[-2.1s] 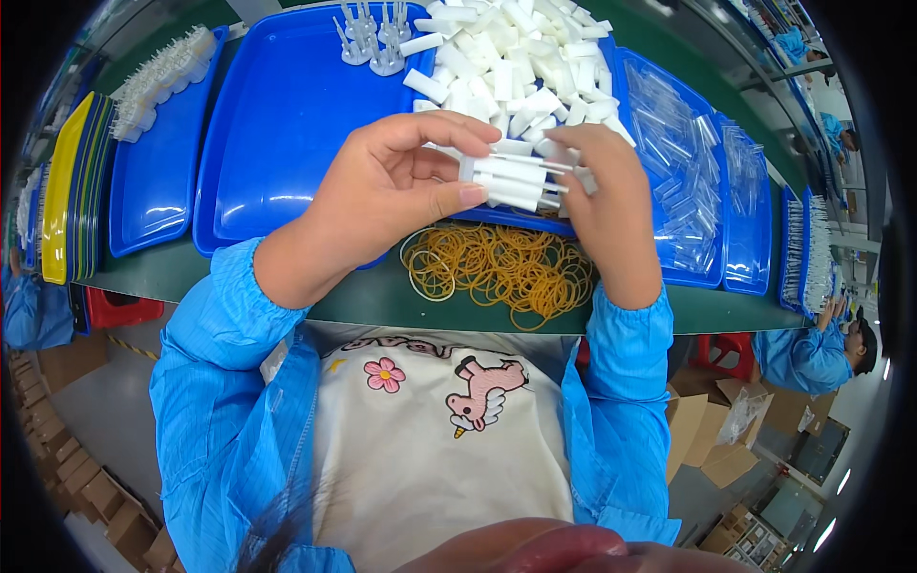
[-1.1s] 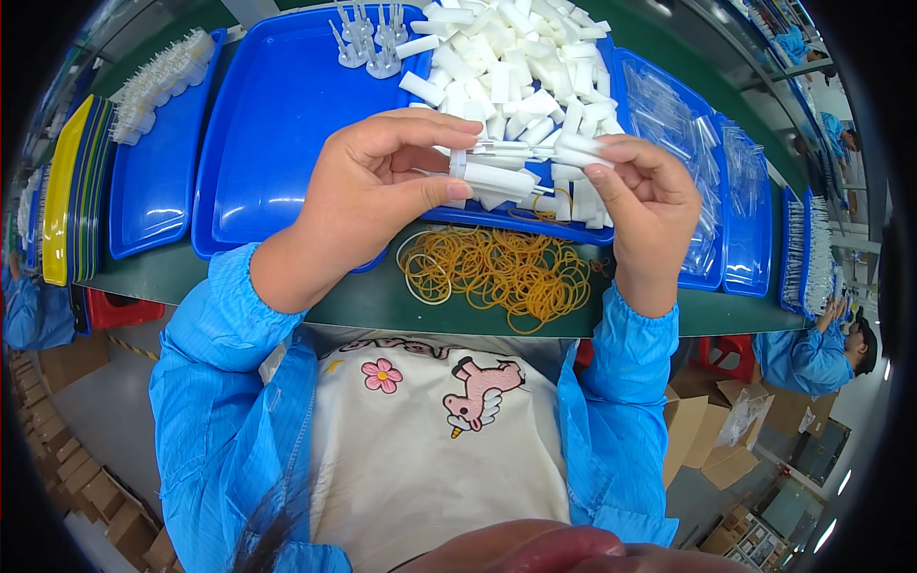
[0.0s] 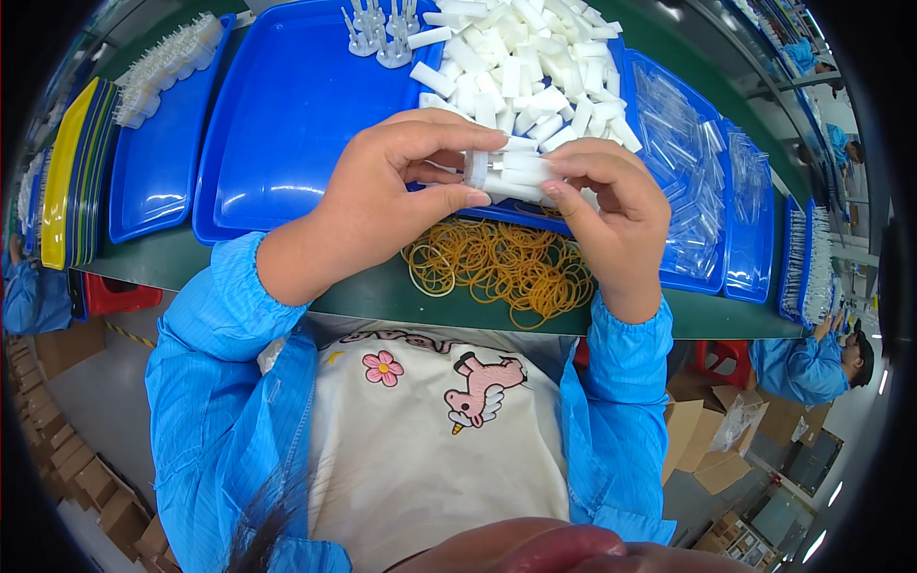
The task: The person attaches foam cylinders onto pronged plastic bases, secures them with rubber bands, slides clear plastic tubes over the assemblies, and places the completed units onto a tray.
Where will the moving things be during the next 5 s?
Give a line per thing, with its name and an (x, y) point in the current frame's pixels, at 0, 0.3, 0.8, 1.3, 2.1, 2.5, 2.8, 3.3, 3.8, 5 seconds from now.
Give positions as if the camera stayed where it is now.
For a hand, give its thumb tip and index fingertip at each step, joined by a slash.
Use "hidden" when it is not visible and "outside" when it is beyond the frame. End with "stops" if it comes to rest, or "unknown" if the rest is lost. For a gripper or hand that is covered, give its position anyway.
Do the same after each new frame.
pronged plastic base: (477, 169) (478, 174) (479, 169) (493, 182) (476, 144) (475, 140) (480, 153) (478, 151) (468, 138) (476, 173)
white foam cylinder: (527, 168) (531, 172) (517, 162) (529, 190) hidden hidden hidden hidden hidden hidden
white foam cylinder: hidden hidden hidden hidden (566, 133) (572, 141) (561, 155) (561, 154) (586, 138) (509, 167)
left hand: (466, 198)/(496, 143) (469, 204)/(498, 149) (466, 201)/(499, 148) (495, 211)/(514, 164) (481, 152)/(497, 115) (481, 154)/(494, 118) (484, 170)/(497, 127) (480, 168)/(494, 129) (471, 167)/(481, 116) (480, 197)/(487, 147)
right hand: (551, 188)/(557, 171) (553, 192)/(560, 175) (540, 198)/(548, 163) (544, 206)/(526, 184) (579, 156)/(586, 142) (577, 160)/(585, 138) (565, 173)/(570, 146) (565, 173)/(570, 145) (592, 157)/(600, 140) (518, 196)/(525, 166)

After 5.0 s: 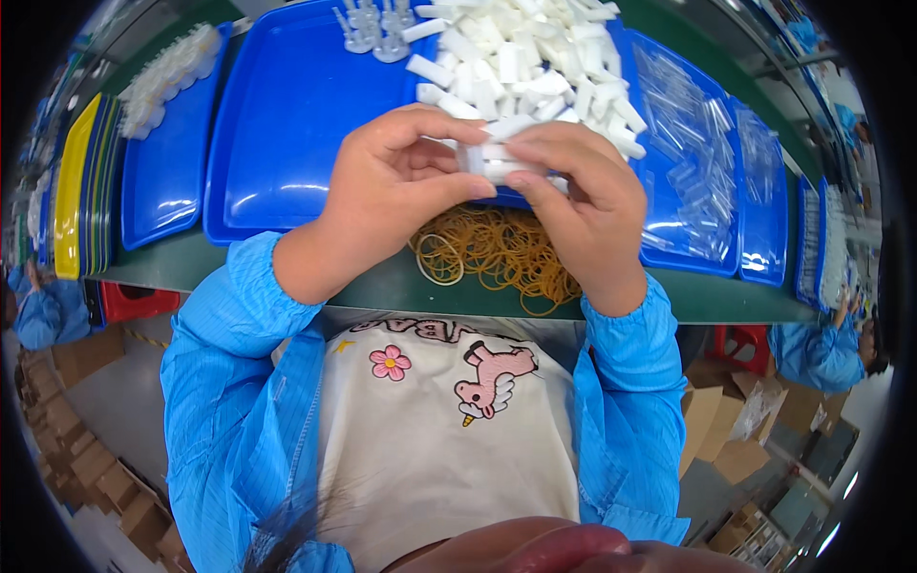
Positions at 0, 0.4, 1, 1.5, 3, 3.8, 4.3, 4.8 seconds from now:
pronged plastic base: (471, 160) (442, 130) (461, 161) (466, 184) (443, 192) (459, 184) (463, 213) (451, 210)
white foam cylinder: (503, 152) (482, 126) (505, 156) (511, 171) hidden hidden hidden hidden
clear plastic tube: hidden hidden (688, 187) (602, 191) (543, 223) (568, 210) (545, 211) (506, 212)
left hand: (477, 183)/(480, 133) (448, 150)/(453, 109) (466, 180)/(479, 139) (476, 212)/(488, 167) (486, 225)/(461, 199) (480, 203)/(486, 177) (466, 248)/(477, 200) (457, 248)/(465, 199)
right hand: (515, 179)/(519, 149) (698, 162)/(699, 139) (686, 187)/(691, 179) (620, 202)/(626, 175) (555, 248)/(585, 216) (576, 231)/(601, 200) (549, 222)/(580, 187) (513, 219)/(555, 176)

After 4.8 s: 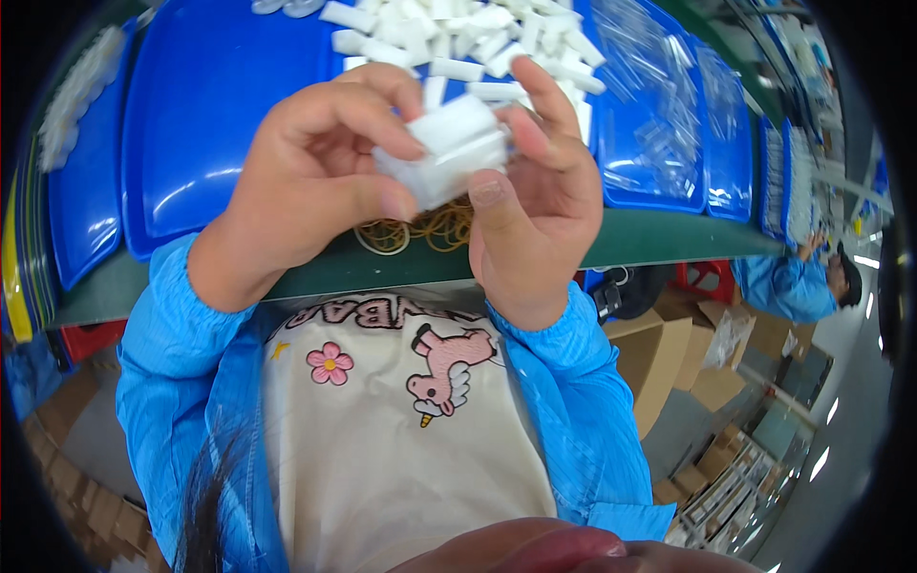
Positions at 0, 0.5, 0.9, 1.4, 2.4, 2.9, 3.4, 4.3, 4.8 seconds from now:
pronged plastic base: (394, 169) (392, 110) (406, 120) (405, 123) (411, 148) (414, 153) (418, 167) (410, 209) (410, 221)
clear plastic tube: (461, 165) (463, 125) (464, 149) (466, 155) hidden hidden hidden hidden hidden
clear plastic tube: hidden hidden (661, 177) (582, 134) (540, 141) (538, 155) (528, 148) (479, 191) (475, 192)
left hand: (406, 214)/(411, 154) (391, 131)/(406, 63) (407, 137)/(432, 83) (418, 146)/(438, 85) (428, 182)/(461, 117) (420, 188)/(469, 138) (437, 208)/(473, 149) (428, 271)/(442, 200) (418, 294)/(416, 233)
right hand: (470, 172)/(521, 118) (631, 202)/(629, 182) (655, 186)/(670, 171) (600, 155)/(616, 124) (546, 161)/(572, 133) (541, 173)/(565, 139) (537, 163)/(574, 115) (471, 208)/(515, 147) (448, 220)/(499, 146)

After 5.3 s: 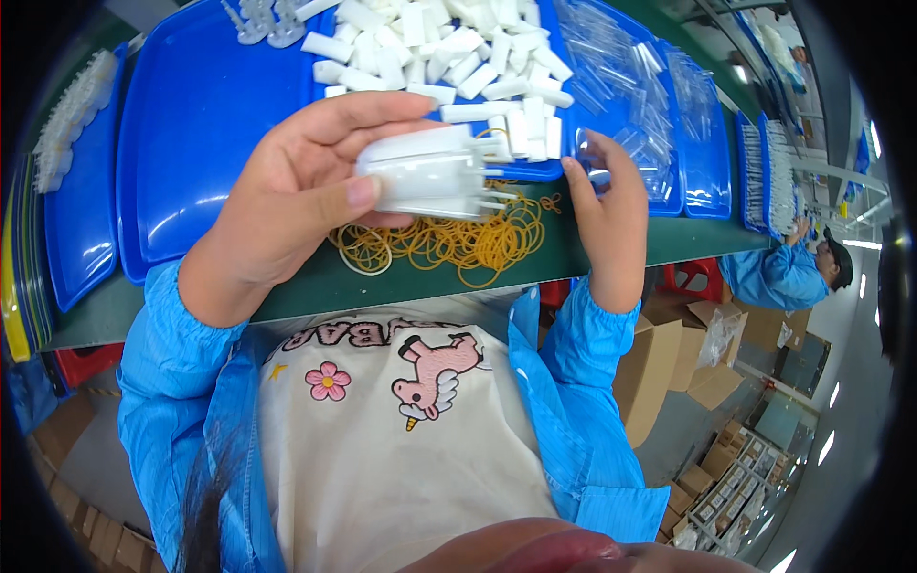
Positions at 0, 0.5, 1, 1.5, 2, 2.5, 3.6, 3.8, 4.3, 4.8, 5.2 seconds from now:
pronged plastic base: (367, 175) (379, 163) (387, 180) (392, 182) (395, 184) (380, 194) (358, 214) (373, 182) (363, 152) (384, 155) (375, 156)
clear plastic tube: (593, 166) (606, 163) (522, 178) (514, 172) (496, 185) (486, 174) (425, 192) (430, 183) (412, 166) hidden hidden
clear plastic tube: hidden hidden hidden hidden hidden hidden hidden hidden hidden (640, 140) (613, 134)
left hand: (384, 181)/(416, 103) (398, 194)/(427, 132) (407, 215)/(426, 149) (403, 212)/(432, 155) (413, 226)/(448, 167) (410, 244)/(430, 175) (395, 280)/(426, 170) (390, 228)/(411, 128) (371, 148)/(411, 118) (393, 163)/(420, 114) (389, 171)/(415, 126)
right hand: (575, 164)/(591, 140) (610, 176)/(623, 149) (532, 201)/(549, 162) (522, 197)/(547, 164) (495, 214)/(511, 177) (504, 188)/(535, 144) (415, 215)/(472, 148) (461, 185)/(499, 117) (609, 155)/(626, 132) (648, 141)/(646, 129) (637, 153)/(632, 134)

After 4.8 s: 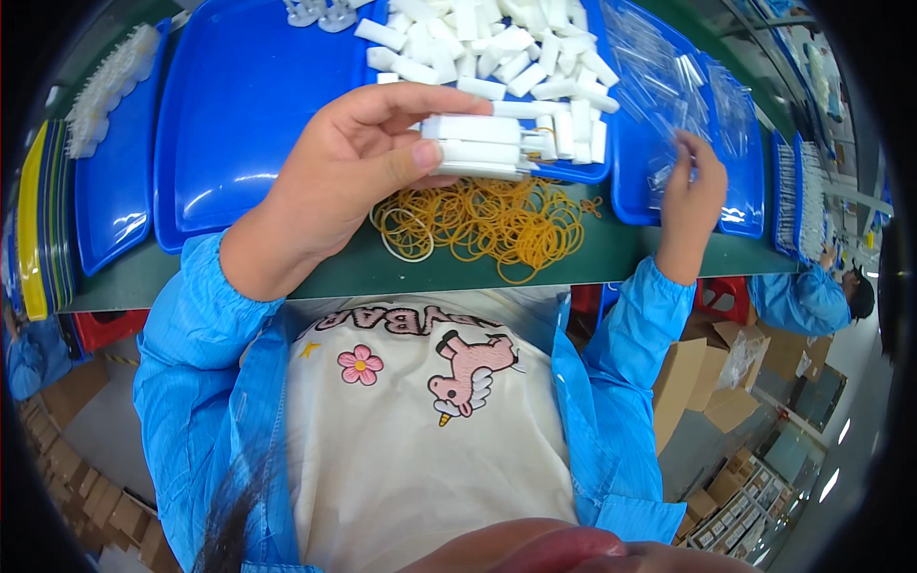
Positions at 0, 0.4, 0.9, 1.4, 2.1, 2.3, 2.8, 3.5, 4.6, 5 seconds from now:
pronged plastic base: (431, 142) (423, 142) (417, 142) (420, 150) (423, 168) (427, 171) (429, 177) (420, 180) stops
clear plastic tube: (673, 143) (647, 136) (582, 144) (547, 156) (551, 165) (551, 167) (538, 179) (521, 181) (517, 154) (482, 172)
left hand: (441, 149)/(465, 105) (436, 156)/(461, 115) (430, 157)/(450, 108) (436, 173)/(448, 128) (450, 203)/(476, 146) (455, 210)/(481, 158) (456, 223)/(481, 173) (430, 200)/(447, 195) (439, 230)/(467, 160) (433, 242)/(454, 167)
right hand: (681, 145)/(679, 133) (671, 155)/(666, 136) (614, 158)/(604, 130) (576, 170)/(575, 140) (574, 186)/(586, 158) (577, 186)/(586, 159) (550, 195)/(556, 167) (536, 192)/(545, 166) (524, 167)/(566, 124) (463, 194)/(518, 142)

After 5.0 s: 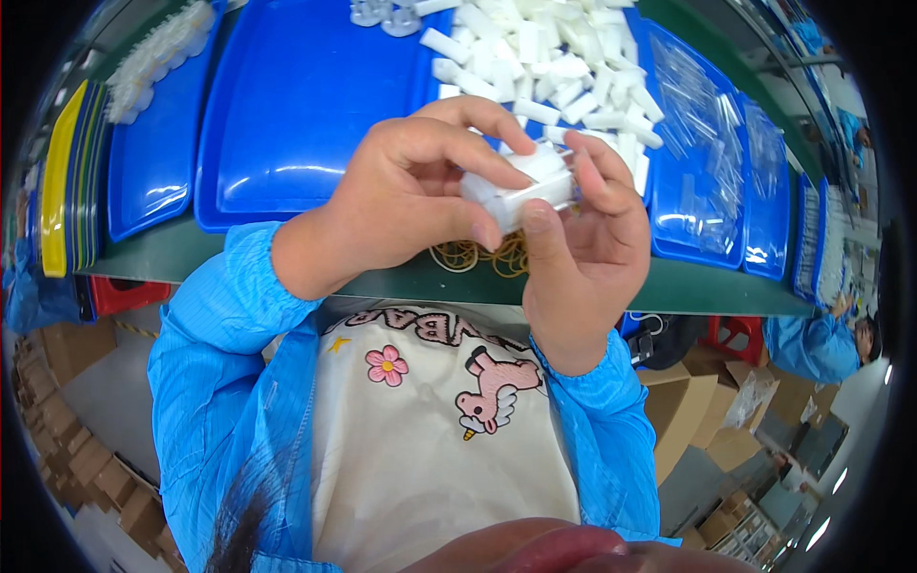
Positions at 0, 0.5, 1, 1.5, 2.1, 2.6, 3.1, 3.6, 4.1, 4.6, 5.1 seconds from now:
pronged plastic base: (480, 198) (473, 186) (485, 151) (485, 160) (479, 164) (477, 171) (480, 179) (480, 181) (481, 182) (479, 200) (471, 213)
clear plastic tube: (536, 192) (525, 186) (539, 158) hidden hidden hidden hidden hidden hidden hidden hidden
clear plastic tube: hidden hidden hidden (667, 187) (616, 174) (591, 185) (591, 192) (590, 197) (586, 203) (573, 191) (531, 207)
left hand: (487, 253)/(513, 183) (469, 252)/(495, 166) (502, 165)/(525, 109) (495, 180)/(514, 144) (490, 178)/(511, 142) (489, 192)/(509, 152) (492, 200)/(533, 169) (494, 205)/(536, 180) (498, 204)/(533, 186) (497, 245)/(532, 186) (475, 290)/(519, 196)
right hand: (515, 211)/(573, 167) (550, 191)/(594, 132) (683, 180)/(691, 156) (675, 202)/(689, 165) (642, 205)/(649, 177) (613, 212)/(624, 188) (607, 214)/(621, 196) (602, 220)/(618, 201) (597, 225)/(610, 203) (565, 210)/(611, 173) (522, 222)/(571, 175)

